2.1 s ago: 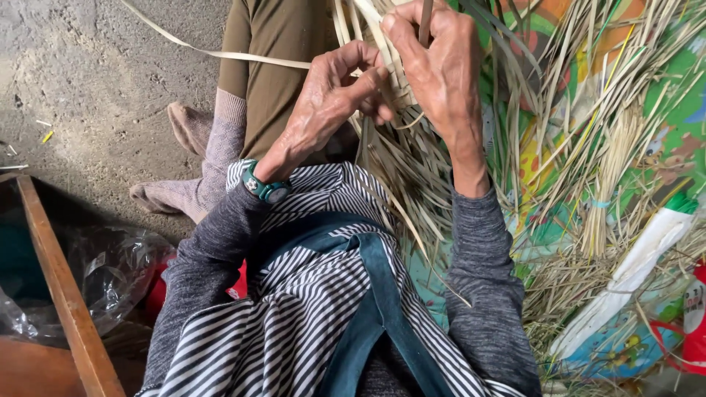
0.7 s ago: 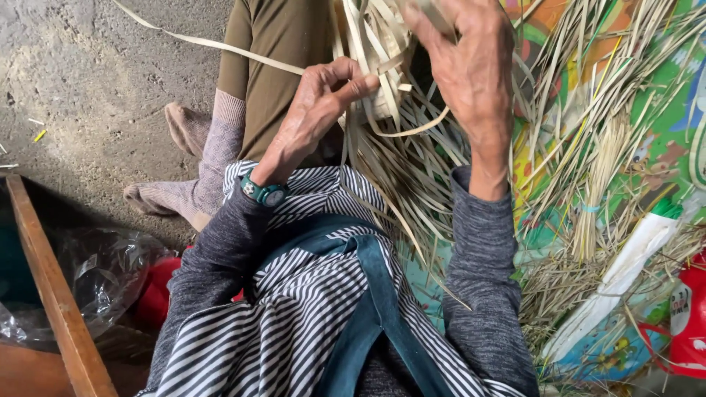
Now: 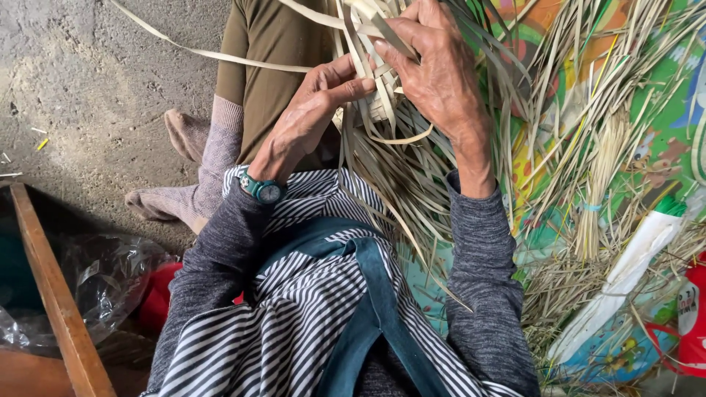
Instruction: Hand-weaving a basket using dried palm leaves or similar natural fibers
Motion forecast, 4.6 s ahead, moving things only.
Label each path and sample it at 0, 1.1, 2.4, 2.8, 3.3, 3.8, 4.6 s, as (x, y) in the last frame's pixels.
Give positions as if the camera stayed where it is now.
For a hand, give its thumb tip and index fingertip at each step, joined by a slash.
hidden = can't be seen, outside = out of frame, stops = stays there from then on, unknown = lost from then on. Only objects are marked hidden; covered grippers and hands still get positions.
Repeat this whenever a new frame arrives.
partly woven palm-leaf basket with loose strips: (377, 61) (377, 60) (397, 57) (397, 59) (391, 59) (384, 55) (386, 52)
left hand: (371, 89)/(387, 68) (377, 89)/(369, 94) (389, 86)/(388, 90) (385, 79)/(377, 101) (386, 80)/(380, 102) (389, 97)/(391, 104) (388, 97)/(397, 97)
right hand: (378, 48)/(380, 34) (378, 51)/(375, 40) (397, 60)/(404, 58) (402, 116)/(413, 128) (395, 58)/(421, 77) (420, 51)/(395, 38) (389, 85)/(399, 69)

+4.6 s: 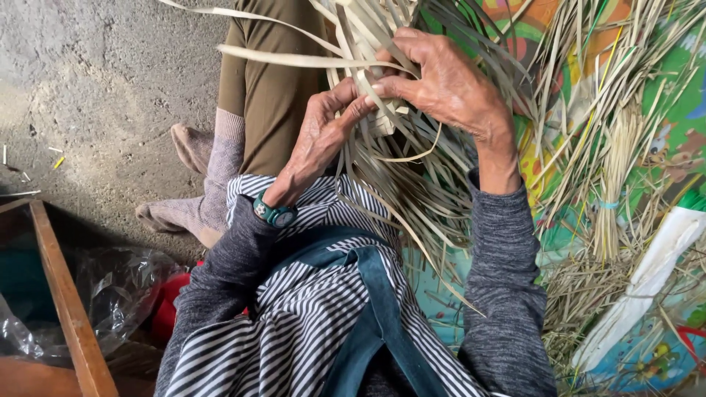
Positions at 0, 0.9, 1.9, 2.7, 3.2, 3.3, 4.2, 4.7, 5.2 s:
partly woven palm-leaf basket with loose strips: (373, 55) (366, 40) (367, 48) (369, 57) (390, 39) (383, 43) (380, 51) (382, 48) (374, 49)
left hand: (377, 99)/(388, 99) (367, 94)/(380, 107) (359, 91)/(370, 93) (361, 90)/(359, 84) (373, 107)/(372, 87) (374, 113)/(370, 108) (379, 98)/(369, 103) (377, 118)/(369, 116) (359, 93)/(360, 110)
right hand: (379, 88)/(388, 71) (396, 105)/(388, 100) (419, 86)/(421, 63) (387, 92)/(383, 86) (356, 90)/(366, 75) (355, 88)/(364, 76) (385, 133)/(396, 150) (376, 66)/(364, 81) (388, 90)/(395, 100)

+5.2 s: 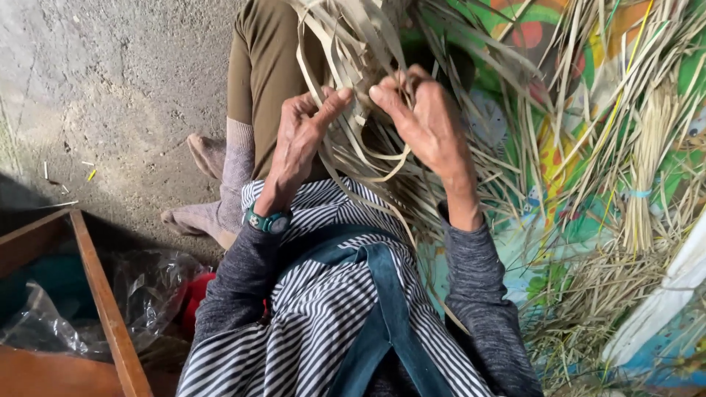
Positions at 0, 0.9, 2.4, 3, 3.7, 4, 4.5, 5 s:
partly woven palm-leaf basket with loose strips: (359, 53) (360, 55) (392, 61) (380, 47) (348, 42) (332, 40) (298, 3) (278, 7)
left hand: (346, 98)/(351, 115) (346, 102)/(341, 81) (389, 117)/(390, 91) outside/(297, 9) unknown
right hand: (375, 93)/(385, 102) (348, 111)/(357, 58) (339, 163)/(354, 120) (395, 175)/(395, 172) (401, 213)/(409, 200) (374, 190)/(388, 152) (314, 71)/(300, 36) (221, 115)/(226, 114)

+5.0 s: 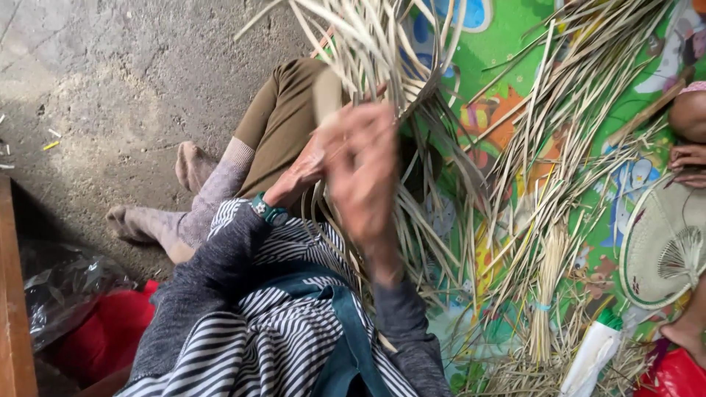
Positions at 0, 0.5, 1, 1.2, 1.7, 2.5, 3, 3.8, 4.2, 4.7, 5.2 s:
partly woven palm-leaf basket with loose strips: (381, 90) (388, 97) (386, 103) (388, 105) (382, 112) (399, 118) (395, 125) (390, 124) (393, 124) (393, 117) (384, 116)
left hand: (384, 139)/(379, 91) (344, 156)/(340, 105) (342, 138)/(341, 97) (332, 145)/(327, 146) (342, 143)/(336, 146) (359, 152)/(356, 152) (364, 149)/(359, 152) (362, 160)/(370, 158) (358, 159)/(364, 157) (367, 157)/(375, 147) (369, 153)/(374, 146)
right hand: (328, 139)/(325, 140) (340, 159)/(344, 129) (352, 149)/(359, 123) (350, 150)/(356, 124) (377, 166)/(383, 142) (374, 175)/(375, 169) (409, 210)/(396, 205) (375, 170)/(377, 150) (431, 168)/(423, 161) (379, 145)/(374, 136) (381, 127)/(388, 129)

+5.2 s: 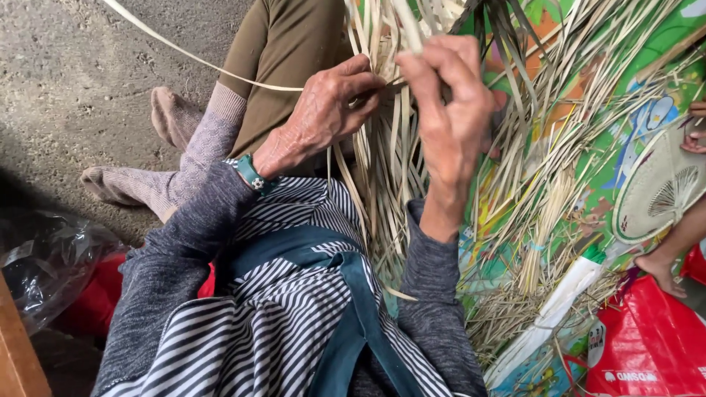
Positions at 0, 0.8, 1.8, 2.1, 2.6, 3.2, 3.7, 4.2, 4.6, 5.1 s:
partly woven palm-leaf basket with loose strips: (399, 53) (410, 61) (405, 62) (405, 55) (410, 55) (411, 54) (412, 49) (414, 53) (413, 56) (407, 56)
left hand: (375, 100)/(382, 92) (387, 90)/(375, 102) (381, 87)/(392, 88) (391, 92)/(365, 102) (388, 94)/(367, 104) (388, 95)/(371, 103) (387, 94)/(372, 102) (397, 97)/(381, 102) (397, 93)/(384, 103) (395, 93)/(376, 110)
right hand: (400, 70)/(406, 71) (441, 165)/(440, 163) (404, 110)/(398, 108) (397, 57)/(391, 63) (422, 65)/(426, 54) (403, 66)/(409, 77) (410, 77)/(415, 74) (407, 81)/(404, 72) (405, 72)/(413, 73) (410, 67)/(416, 65)

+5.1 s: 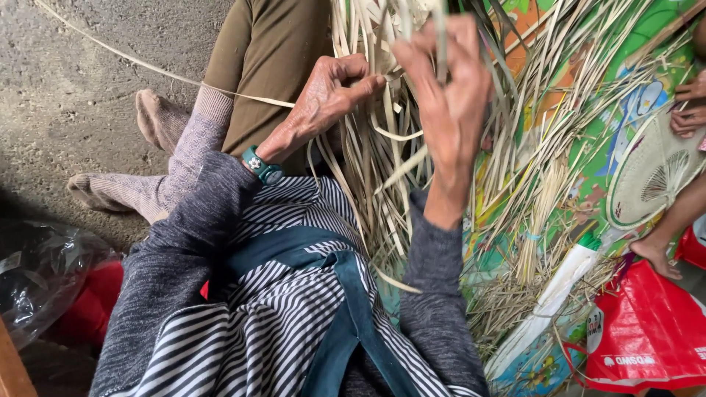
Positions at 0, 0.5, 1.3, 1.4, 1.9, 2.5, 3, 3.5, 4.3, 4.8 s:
partly woven palm-leaf basket with loose strips: (392, 44) (388, 49) (386, 55) (385, 55) (380, 56) (380, 52) (372, 52) (368, 54) (368, 49) (369, 48)
left hand: (383, 83)/(364, 102) (377, 73)/(368, 97) (372, 68)/(363, 77) (369, 71)/(363, 75) (370, 76)/(366, 81) (371, 76)/(365, 78) (376, 78)/(367, 69) (375, 96)/(371, 85) (363, 77)/(359, 88) (353, 65)/(347, 73)
right hand: (395, 56)/(402, 54) (399, 113)/(394, 115) (400, 111)/(391, 109) (393, 109)/(388, 112) (389, 68)/(388, 76) (431, 39)/(436, 51) (362, 55)/(383, 62) (352, 59)/(361, 48) unknown

